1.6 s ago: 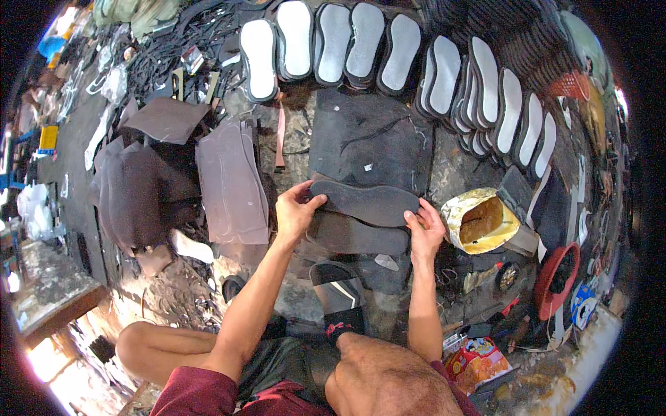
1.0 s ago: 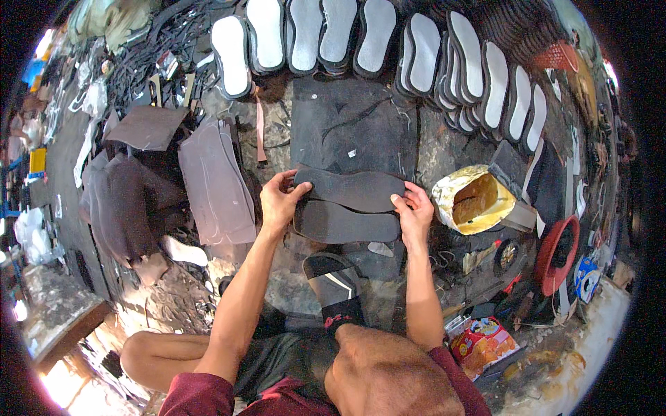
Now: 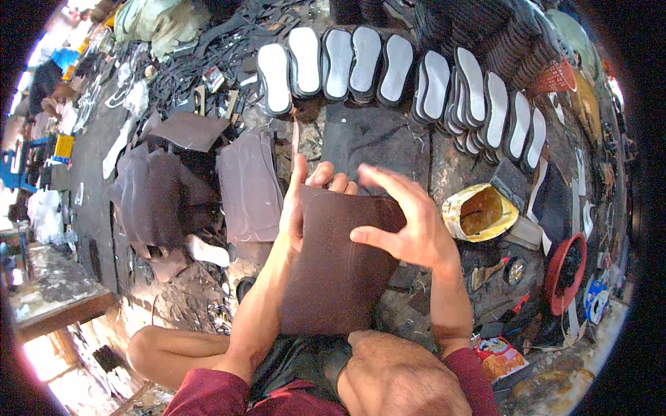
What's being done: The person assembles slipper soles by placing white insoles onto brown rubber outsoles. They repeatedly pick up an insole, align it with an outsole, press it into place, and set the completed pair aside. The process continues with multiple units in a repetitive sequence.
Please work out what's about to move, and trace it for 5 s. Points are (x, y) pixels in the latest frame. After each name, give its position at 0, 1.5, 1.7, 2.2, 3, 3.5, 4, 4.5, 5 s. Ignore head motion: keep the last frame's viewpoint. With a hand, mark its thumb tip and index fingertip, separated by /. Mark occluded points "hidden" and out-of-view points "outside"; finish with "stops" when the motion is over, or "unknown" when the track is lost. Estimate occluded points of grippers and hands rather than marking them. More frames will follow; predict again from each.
brown rubber sheet: (338, 260) (320, 252) (186, 201) (154, 198) stops
brown rubber sheet: (250, 187) (250, 187) (250, 187) (250, 193) (371, 194) (377, 187) stops
black sole with white insole: (471, 83) (471, 83) (471, 83) (471, 83) (471, 83) (471, 83) (474, 82) (447, 74) (299, 229)
black sole with white insole: hidden hidden hidden hidden hidden hidden hidden (430, 79) (274, 223)
left hand: (292, 154)/(321, 176) (294, 195)/(291, 206) (114, 225)/(125, 215) (222, 159)/(218, 146) (363, 251)/(362, 239) (377, 214)/(376, 200) (450, 98)/(433, 105) (439, 117)/(412, 97) (291, 249)/(279, 223)
right hand: (358, 227)/(368, 185) (376, 186)/(373, 166) (388, 169)/(391, 149) (330, 236)/(332, 219) (405, 194)/(408, 177) (458, 134)/(453, 101) (464, 123)/(472, 96) (471, 108)/(495, 96) (352, 270)/(362, 217)

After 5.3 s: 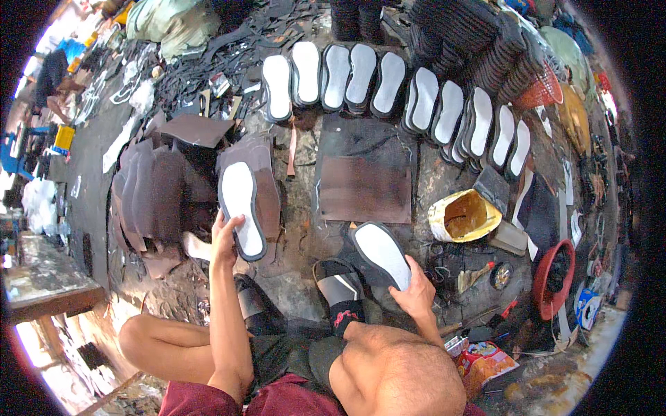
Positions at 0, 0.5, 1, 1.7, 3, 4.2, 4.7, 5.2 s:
brown rubber sheet: (365, 189) (365, 189) (367, 167) (366, 169) (366, 169) (347, 164) (304, 215) (281, 245)
black sole with white insole: (382, 255) (380, 261) (382, 260) (433, 189) (366, 196) (358, 195) (348, 193) (324, 191)
black sole with white insole: (358, 226) (378, 247) (394, 264) (373, 257) stops
left hand: (241, 219)/(236, 203) (340, 233)/(340, 210) (350, 160)/(354, 155) (373, 199)/(376, 179) (328, 208)/(319, 197) (316, 204)/(316, 192) (285, 182)/(304, 172) (262, 186)/(311, 157)
right hand: (391, 289)/(409, 255) (380, 292)/(404, 269) (382, 303)/(396, 283) (409, 195)/(424, 177) (403, 209)/(410, 198) (379, 223)/(385, 202) (336, 298)/(338, 283) (341, 269)/(353, 257)

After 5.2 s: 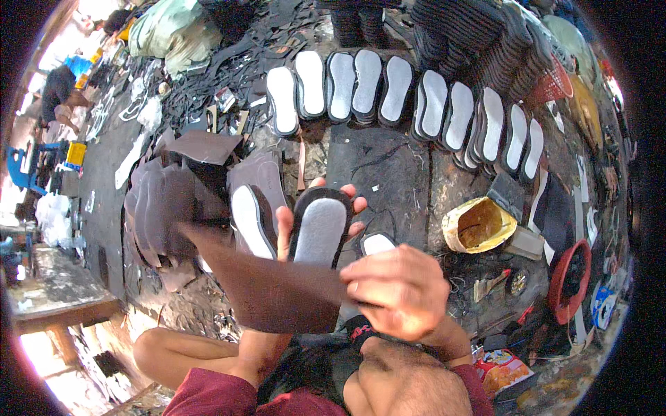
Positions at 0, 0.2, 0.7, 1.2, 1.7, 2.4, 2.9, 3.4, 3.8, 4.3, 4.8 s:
brown rubber sheet: (276, 289) (282, 275) (319, 255) (340, 267) (356, 200) (345, 190) stops
black sole with white insole: (319, 231) (335, 229) (345, 197) (351, 175) (356, 159) (358, 167) stops
black sole with white insole: (251, 220) (251, 220) (251, 220) (251, 220) (251, 220) (278, 210) (226, 195) (259, 199) stops
black sole with white insole: hidden hidden hidden hidden hidden (293, 214) (350, 190) (398, 203) (373, 185) (365, 205) (362, 206)
left hand: (267, 211)/(316, 178) (277, 222)/(323, 193) (252, 183)/(280, 166) (329, 217)/(335, 217) (310, 229)/(283, 206) (290, 238)/(285, 221) (245, 229)/(224, 212) (369, 216)/(366, 192) (319, 177)/(321, 164) (326, 203)/(319, 195) (325, 202)/(317, 195)
right hand: (347, 295)/(358, 287) (350, 265)/(366, 255) (365, 241)/(372, 214) (357, 200)/(355, 197) (419, 172)/(425, 152) (289, 262)/(301, 228) (370, 223)/(376, 191) (452, 184)/(483, 167) (430, 178)/(434, 164) (404, 206)/(409, 192) (408, 209)/(422, 192)

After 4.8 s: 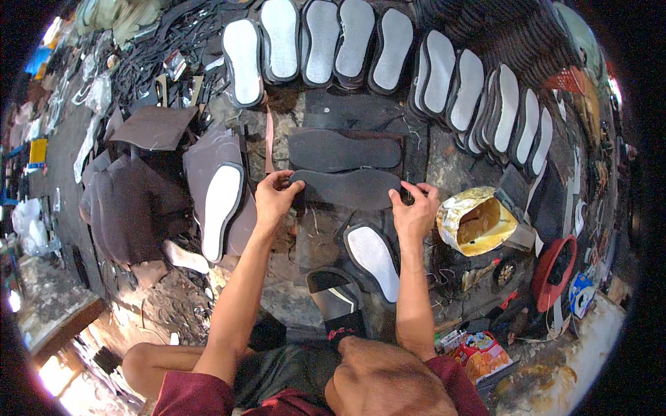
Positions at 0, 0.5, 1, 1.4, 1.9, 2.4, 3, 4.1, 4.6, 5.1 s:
brown rubber sheet: (347, 172) (345, 172) (261, 270) (244, 304) (240, 332) (252, 305) (306, 247) (313, 277) (133, 197) (133, 197)
black sole with white insole: (222, 210) (222, 210) (222, 210) (222, 210) (222, 210) (222, 210) (222, 210) (222, 210) (222, 210) (319, 219)
black sole with white insole: (346, 188) (332, 207) (326, 228) (317, 257) (295, 326) (312, 286) hidden hidden hidden hidden
left hand: (301, 184)/(292, 174) (292, 167)/(301, 162) (239, 213)/(282, 161) (222, 248)/(280, 196) (186, 300)/(264, 265) (210, 264)/(288, 228) (273, 274)/(236, 198) (279, 292)/(271, 276) (179, 238)/(164, 227) (275, 220)/(270, 203)
right hand: (399, 193)/(416, 176) (365, 240)/(376, 228) (322, 282)/(342, 218) (308, 315)/(319, 263) (313, 362)/(337, 361) (318, 327)/(340, 309) (320, 295)/(331, 242) (275, 248)/(276, 235) outside (318, 223)/(343, 192)

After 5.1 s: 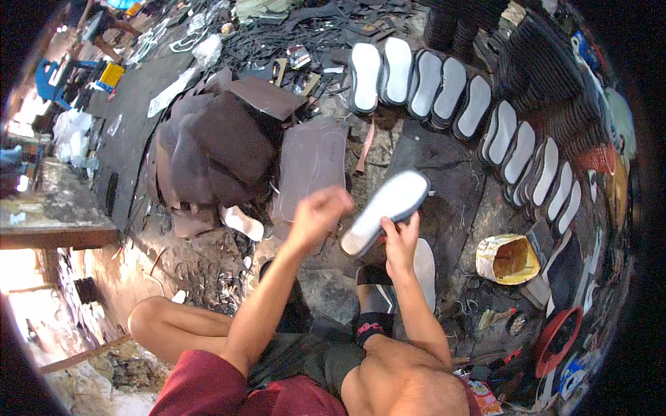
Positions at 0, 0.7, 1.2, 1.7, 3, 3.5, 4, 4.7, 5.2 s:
brown rubber sheet: (312, 166) (310, 176) (369, 208) (425, 203) (430, 192) (410, 197) stops
black sole with white insole: (424, 270) (424, 270) (424, 270) (424, 270) (518, 272) (460, 222) (401, 226) (410, 227) (419, 225)
black sole with white insole: (386, 212) (332, 269) (332, 269) (340, 272) (354, 272) stops
left hand: (348, 204)/(342, 193) (296, 159)/(278, 155) (391, 257)/(398, 240) (343, 256)/(330, 238) (403, 194)/(410, 192) (389, 217)/(396, 200) (362, 215)/(353, 209) (376, 224)/(380, 210) (393, 233)/(402, 219)
right hand: (381, 219)/(404, 202) (385, 243)/(401, 217) (404, 212)/(414, 187) (458, 220)/(469, 214) (542, 279)/(566, 264) (505, 231)/(518, 223) (436, 233)/(446, 224) (435, 230)/(446, 222) (450, 240)/(464, 231)

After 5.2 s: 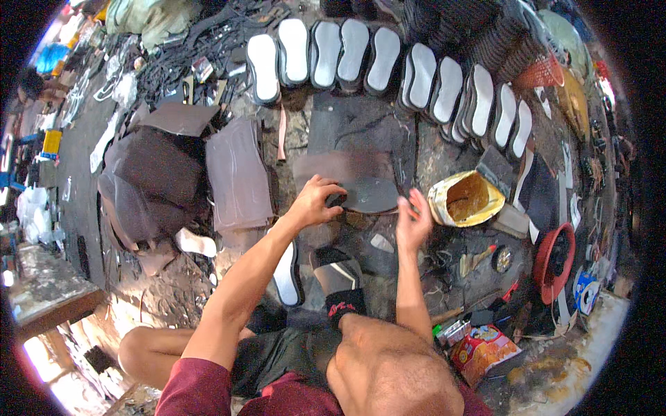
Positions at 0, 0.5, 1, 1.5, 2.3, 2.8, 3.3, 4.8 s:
brown rubber sheet: (347, 168) (382, 209) (343, 157) (341, 194) (341, 194) (341, 194) (339, 186) (286, 233)
black sole with white insole: (364, 194) (356, 187) (348, 181) (340, 174) (340, 174) (340, 174) (336, 169) hidden
black sole with white insole: (286, 272) (286, 272) (286, 272) (308, 251) (347, 206) (344, 206) (341, 203) hidden
left hand: (340, 209)/(345, 193) (332, 242)/(336, 224) (318, 201)/(333, 192) (311, 283)/(298, 257) (309, 208)/(300, 204) (307, 207)/(298, 205) (297, 205)/(294, 200) (271, 182)/(306, 156)
right hand: (400, 200)/(414, 188) (411, 145)/(415, 137) (356, 233)/(352, 211) (377, 213)/(384, 179) (388, 205)/(395, 188) (385, 203)/(393, 190) (385, 199)/(385, 193) (318, 236)/(370, 165)

